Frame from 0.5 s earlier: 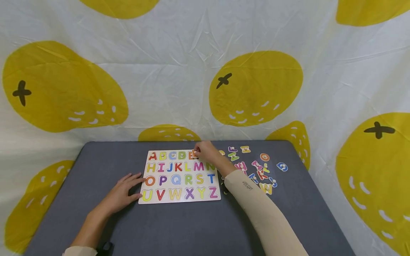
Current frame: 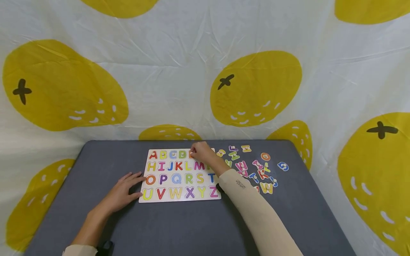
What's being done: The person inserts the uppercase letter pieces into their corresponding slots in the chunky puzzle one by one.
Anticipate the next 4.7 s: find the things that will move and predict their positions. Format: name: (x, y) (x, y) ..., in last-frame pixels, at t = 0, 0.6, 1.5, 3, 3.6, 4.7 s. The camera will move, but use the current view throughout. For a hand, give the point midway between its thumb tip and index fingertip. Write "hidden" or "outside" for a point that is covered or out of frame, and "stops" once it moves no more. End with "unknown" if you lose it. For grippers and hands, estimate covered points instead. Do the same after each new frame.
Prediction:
right hand: (195, 154) (195, 153) (221, 146) (267, 165) (285, 162) (288, 165)

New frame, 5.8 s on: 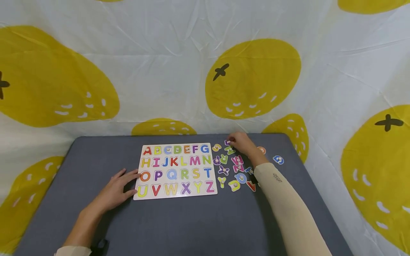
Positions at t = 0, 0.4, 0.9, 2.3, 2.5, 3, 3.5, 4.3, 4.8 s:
purple letter F piece: (227, 142) (228, 142) (225, 140) (195, 148) stops
right hand: (232, 142) (233, 142) (229, 140) (199, 149) (198, 149) (199, 150) (204, 147) (253, 149) (281, 156)

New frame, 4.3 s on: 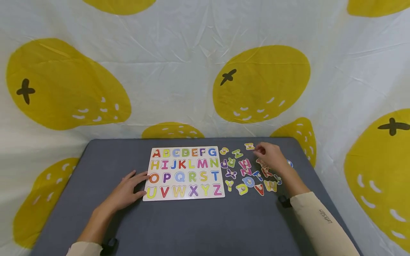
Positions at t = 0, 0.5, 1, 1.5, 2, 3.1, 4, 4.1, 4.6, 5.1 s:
blue letter G piece: (290, 164) (290, 164) (286, 164) (286, 164) (286, 165) (260, 155) (222, 151) (218, 151) (212, 152) (212, 151)
right hand: (260, 152) (289, 159) (294, 164) (292, 165) (291, 166) (265, 156) (224, 150) (221, 151) (214, 152) (215, 151)

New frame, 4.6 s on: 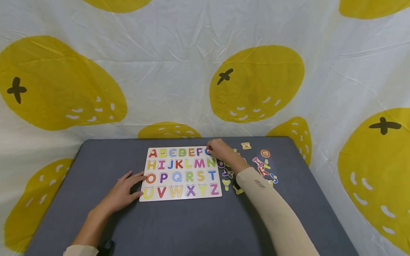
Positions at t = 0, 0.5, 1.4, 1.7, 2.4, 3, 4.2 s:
right hand: (211, 151) (211, 151) (231, 144) (243, 143) (252, 145) (252, 146) (252, 150)

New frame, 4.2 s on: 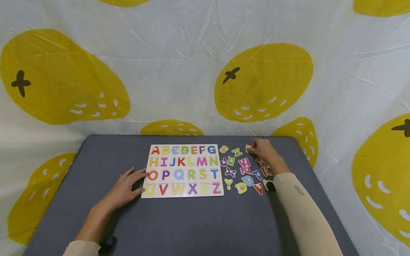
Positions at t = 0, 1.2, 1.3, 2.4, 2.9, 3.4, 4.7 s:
yellow letter H piece: (249, 148) (241, 146) (240, 146) (172, 158) (152, 161) stops
right hand: (255, 150) (247, 147) (246, 147) (175, 161) (158, 161) (157, 161) (167, 148)

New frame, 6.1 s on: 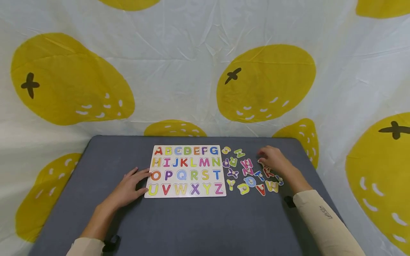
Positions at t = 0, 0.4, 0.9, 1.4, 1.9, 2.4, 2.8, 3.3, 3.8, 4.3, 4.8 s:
pink letter I piece: (262, 161) (262, 162) (262, 162) (258, 160) (240, 157) (217, 158) (196, 160) (174, 162) (166, 163) stops
right hand: (263, 158) (266, 162) (268, 163) (263, 161) (244, 158) (220, 158) (197, 159) (175, 160) (168, 161) stops

